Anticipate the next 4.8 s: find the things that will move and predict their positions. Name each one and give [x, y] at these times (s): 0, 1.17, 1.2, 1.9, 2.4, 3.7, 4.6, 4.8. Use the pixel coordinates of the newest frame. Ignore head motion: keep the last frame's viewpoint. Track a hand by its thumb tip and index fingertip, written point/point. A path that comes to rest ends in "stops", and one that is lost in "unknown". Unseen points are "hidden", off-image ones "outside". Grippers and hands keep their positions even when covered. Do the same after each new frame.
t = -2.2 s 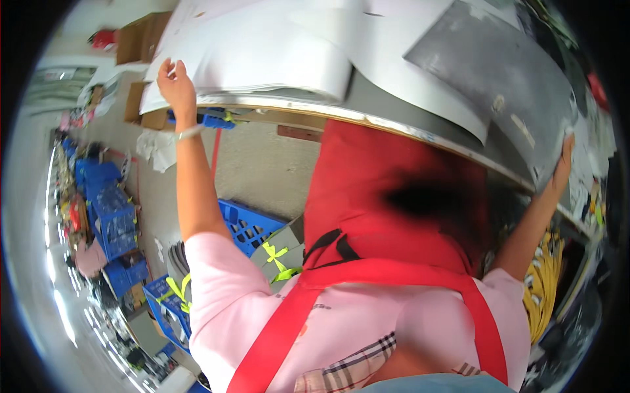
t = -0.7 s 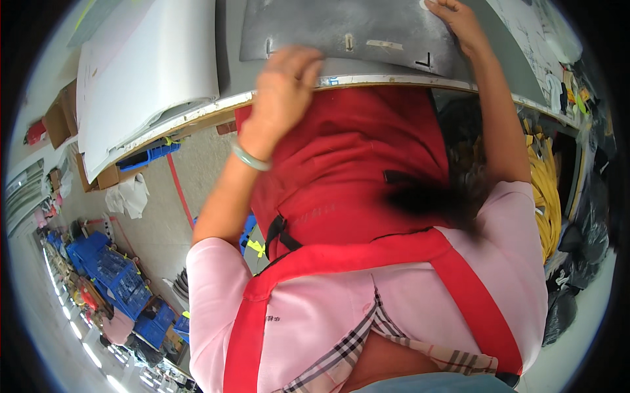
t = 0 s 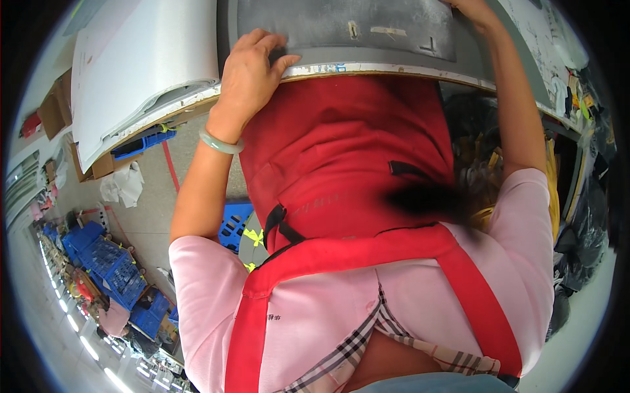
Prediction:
gray plastic marking template: [345, 18] [349, 32] [349, 32] [345, 26] [342, 25] [338, 10] stops
white tailor's chalk: hidden hidden hidden hidden hidden [429, 37] [437, 48] [438, 38]
left hand: [294, 59]/[282, 42] [286, 67]/[280, 57] [286, 67]/[280, 57] [286, 67]/[278, 60] [281, 68]/[275, 60] [375, 17]/[375, 8] stops
right hand: outside outside/[437, 3] outside/[437, 3] outside outside [430, 40]/[429, 36] [434, 51]/[439, 46] [438, 38]/[440, 38]

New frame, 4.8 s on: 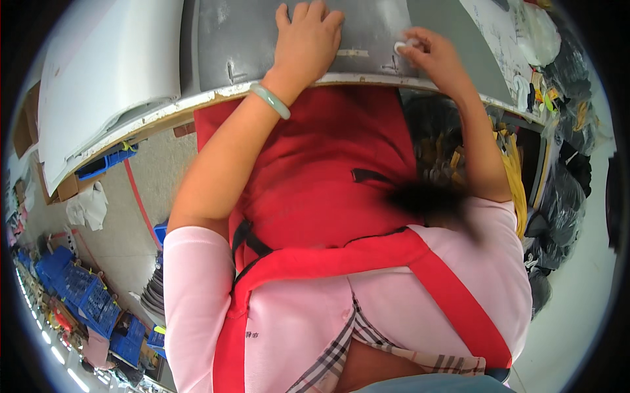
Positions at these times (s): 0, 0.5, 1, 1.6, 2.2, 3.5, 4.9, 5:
gray plastic marking template: [276, 29] [276, 29] [276, 29] [276, 29] [276, 29] [276, 29] [311, 3] [315, 5]
white tailor's chalk: [400, 46] outside outside outside outside [244, 70] hidden hidden
left hand: [339, 26]/[338, 19] [340, 35]/[342, 14] [343, 34]/[345, 14] [351, 34]/[346, 12] [351, 31]/[343, 13] [354, 29]/[348, 12] [315, 71]/[318, 59] [313, 70]/[319, 58]
right hand: [400, 46]/[402, 46] outside outside outside outside [246, 73]/[241, 65] outside outside

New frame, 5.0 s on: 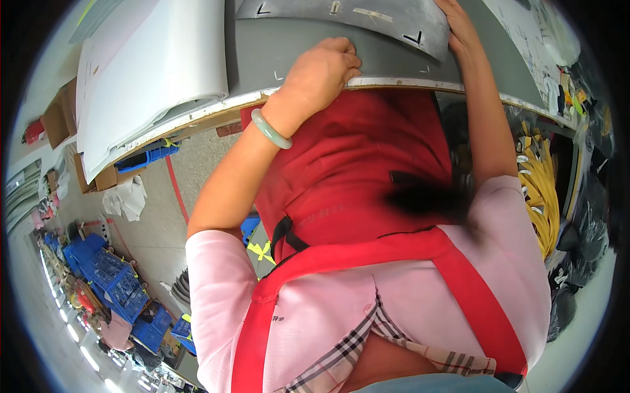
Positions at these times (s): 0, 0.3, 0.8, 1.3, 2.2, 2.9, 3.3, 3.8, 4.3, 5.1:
gray plastic marking template: [349, 12] [347, 8] outside [356, 1] [541, 74] [553, 103] [543, 104] [533, 93] [534, 88] [475, 8]
white tailor's chalk: hidden hidden outside [496, 6] [568, 92] [563, 132] [557, 128] [549, 126] [551, 128] [534, 64]
gray fabric sheet with white backing: [379, 54] [379, 54] [345, 40] [135, 61] [149, 72] stops
small fabric scrap: hidden hidden hidden hidden hidden hidden hidden hidden [516, 107] [91, 251]
left hand: [352, 74]/[357, 63] [358, 70]/[369, 61] [446, 23]/[443, 18] [79, 106]/[86, 102] [444, 79]/[451, 72] [496, 85]/[502, 82] [492, 98]/[501, 81] [519, 65]/[504, 50] [508, 119]/[505, 117] [107, 248]/[111, 245]
right hand: outside outside outside [496, 12]/outside [569, 98]/[560, 78] [565, 135]/[561, 125] [558, 133]/[553, 120] [550, 128]/[544, 114] [554, 130]/[545, 115] [537, 70]/[527, 60]

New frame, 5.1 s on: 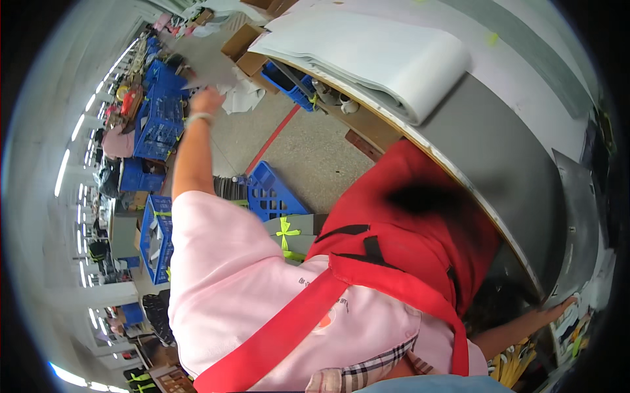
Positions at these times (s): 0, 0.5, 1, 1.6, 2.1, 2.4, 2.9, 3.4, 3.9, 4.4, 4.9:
gray plastic marking template: [576, 226] [578, 184] [502, 157] [496, 164] [490, 172] [489, 173] [491, 171] [496, 163] stops
white tailor's chalk: [576, 296] [599, 255] [555, 196] [552, 197] hidden hidden hidden [551, 203] [519, 229] [520, 230] [546, 203]
left hand: [220, 90]/[223, 93] [341, 137]/[347, 130] [428, 171]/[437, 167] [455, 163]/[459, 151] [452, 162]/[455, 154] [451, 161]/[455, 154] [452, 162]/[455, 155] [505, 189]/[508, 187] [506, 182]/[516, 174] stops
right hand: [574, 300]/[574, 290] [595, 261]/[595, 251] [559, 195]/[557, 195] [554, 193]/[553, 198] [552, 195]/[551, 201] [552, 196]/[550, 202] [549, 195]/[549, 202] [552, 199]/[552, 201] [520, 230]/[521, 228] [520, 230]/[523, 230] [543, 204]/[545, 204]

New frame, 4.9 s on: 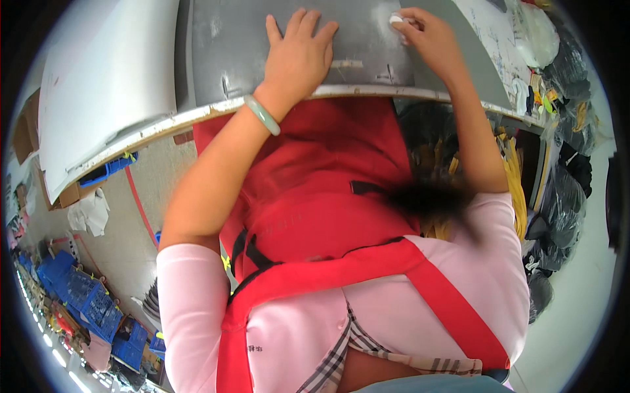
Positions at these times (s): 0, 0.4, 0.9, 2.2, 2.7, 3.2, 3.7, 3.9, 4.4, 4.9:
white tailor's chalk: [396, 19] outside outside outside [243, 6] [238, 74] [238, 80] [237, 84] [320, 1] outside
left hand: [327, 41]/[332, 23] [327, 47]/[333, 27] [329, 46]/[336, 26] [337, 45]/[337, 27] [337, 47]/[334, 27] [346, 52]/[343, 25] [347, 47]/[343, 24] [348, 46]/[342, 24] [334, 45]/[334, 24] [333, 43]/[334, 26]
right hand: [394, 23]/[395, 20] outside outside outside [242, 3]/[246, 7] [237, 74]/[244, 69] [241, 79]/[242, 71] [238, 84]/[239, 77] [320, 2]/[323, 1] outside

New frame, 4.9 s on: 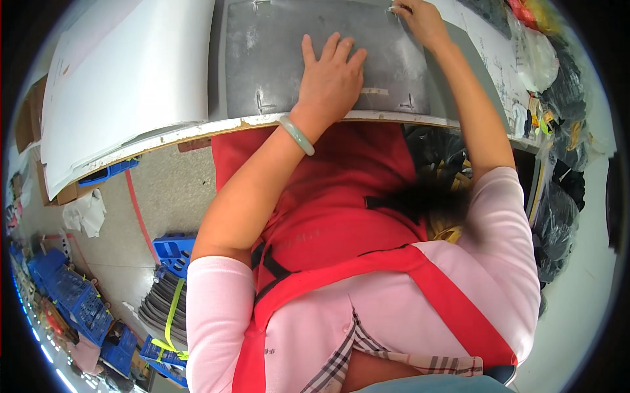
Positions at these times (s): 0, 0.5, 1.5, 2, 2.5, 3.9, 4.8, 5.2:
gray plastic marking template: [327, 51] [327, 51] [351, 41] [352, 58] [363, 37] [351, 30] [328, 62] [327, 68]
white tailor's chalk: [393, 9] [405, 11] hidden hidden hidden [448, 38] hidden hidden
gray fabric sheet with white backing: [440, 86] [440, 86] [440, 86] [362, 101] [332, 82] [117, 79] [134, 74] [134, 74]
left hand: [359, 68]/[361, 52] [358, 68]/[361, 50] [353, 112]/[360, 91] [335, 103]/[332, 91] [439, 103]/[447, 93] [66, 153]/[57, 171] [273, 109]/[270, 92] [273, 109]/[269, 98]
right hand: [393, 9]/[399, 10] [406, 11]/[410, 11] [452, 24]/[453, 22] [461, 35]/[458, 31] [483, 37]/[473, 22] [451, 45]/[441, 36] [412, 42]/[416, 47] [411, 43]/[414, 48]

